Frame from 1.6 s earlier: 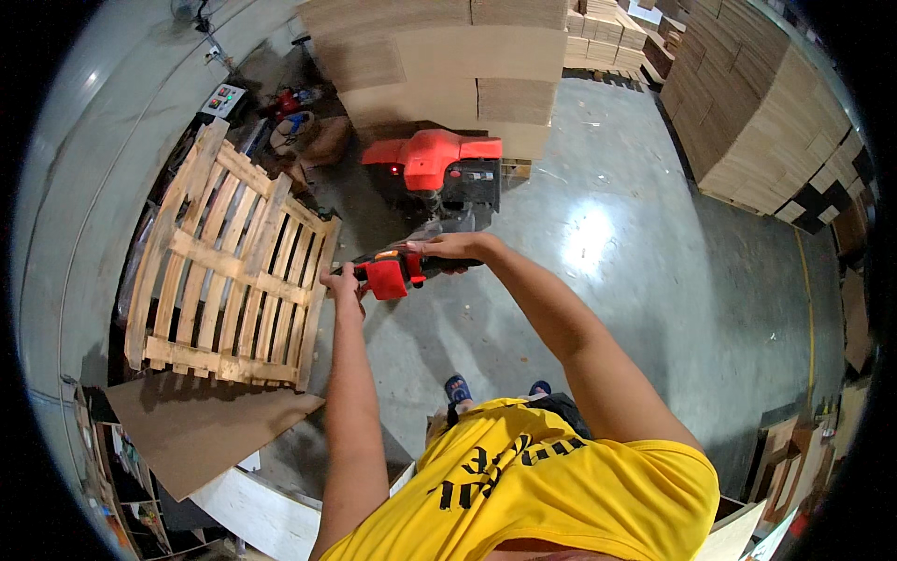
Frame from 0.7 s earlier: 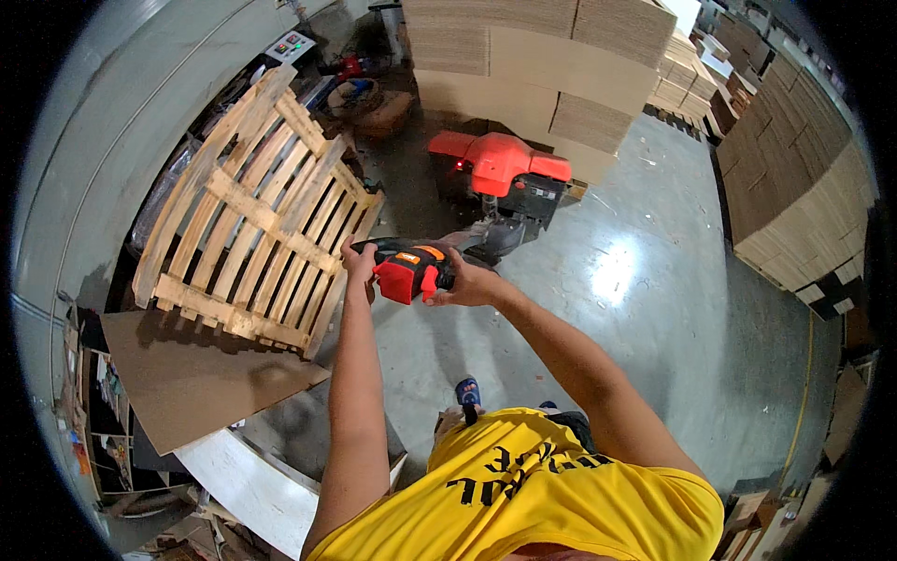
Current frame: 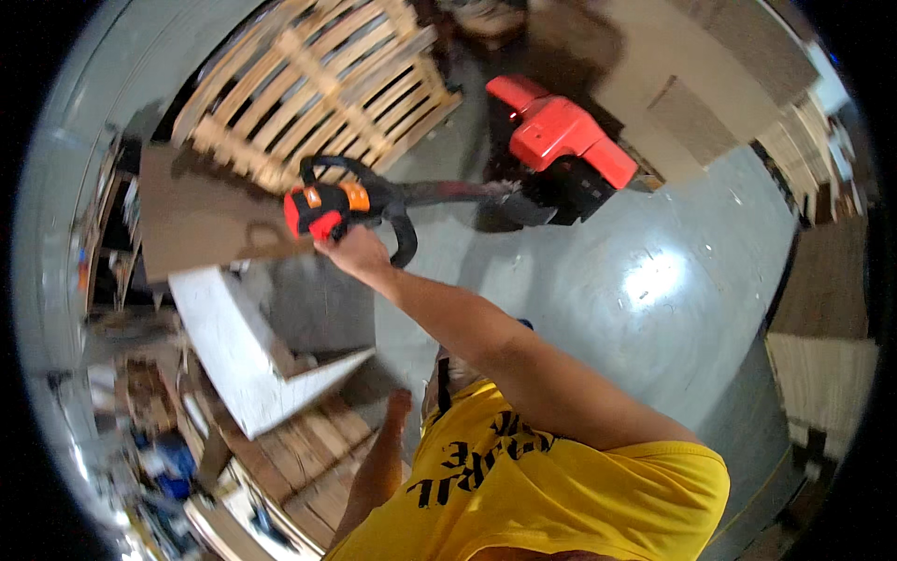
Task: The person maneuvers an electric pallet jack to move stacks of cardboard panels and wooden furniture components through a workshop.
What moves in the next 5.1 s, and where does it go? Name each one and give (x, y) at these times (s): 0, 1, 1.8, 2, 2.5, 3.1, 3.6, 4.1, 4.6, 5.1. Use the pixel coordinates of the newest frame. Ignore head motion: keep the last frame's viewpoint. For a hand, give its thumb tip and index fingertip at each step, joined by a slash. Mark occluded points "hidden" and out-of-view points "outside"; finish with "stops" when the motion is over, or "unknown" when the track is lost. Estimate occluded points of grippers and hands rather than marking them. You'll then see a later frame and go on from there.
red and black electric pallet jack: (551, 146) (554, 382) (611, 412) (595, 455) (621, 470) (599, 478) (597, 479) (592, 529) (607, 553) (629, 540)
left hand: (404, 389)/(408, 393) (526, 453)/(524, 448) (680, 455)/(679, 452) (655, 488)/(650, 487) (649, 503)/(647, 499) outside outside (686, 460)/(685, 457) (599, 556)/(593, 554) (693, 452)/(693, 449)
right hand: (315, 245)/(345, 247) (396, 472)/(425, 455) outside/(464, 545) outside/(484, 555) outside/(500, 550) outside/(501, 553) outside/(499, 554) outside outside outside

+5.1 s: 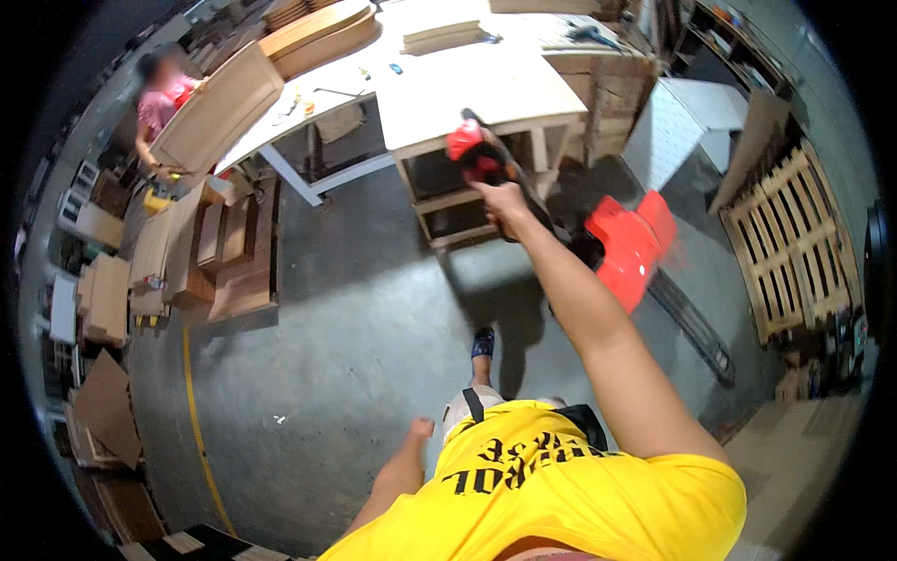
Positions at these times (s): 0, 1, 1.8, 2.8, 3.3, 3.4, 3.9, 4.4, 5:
red and black electric pallet jack: (619, 244) (529, 318) (320, 430) (208, 458) (181, 435) (177, 430) (154, 412) (148, 410) (136, 427)
left hand: (434, 424)/(432, 427) (395, 503)/(392, 501) (293, 495)/(294, 490) (180, 420)/(184, 411) (191, 430)/(196, 428) (185, 431)/(188, 431) (185, 397)/(190, 395) (181, 405)/(184, 405) (106, 317)/(104, 302)
right hand: (470, 180)/(489, 197) (379, 258)/(401, 268) (297, 424)/(327, 432) (210, 462)/(223, 472) (179, 417)/(186, 428) (172, 401)/(178, 412) (159, 398)/(165, 408) (157, 426)/(161, 430) (146, 438)/(150, 442)

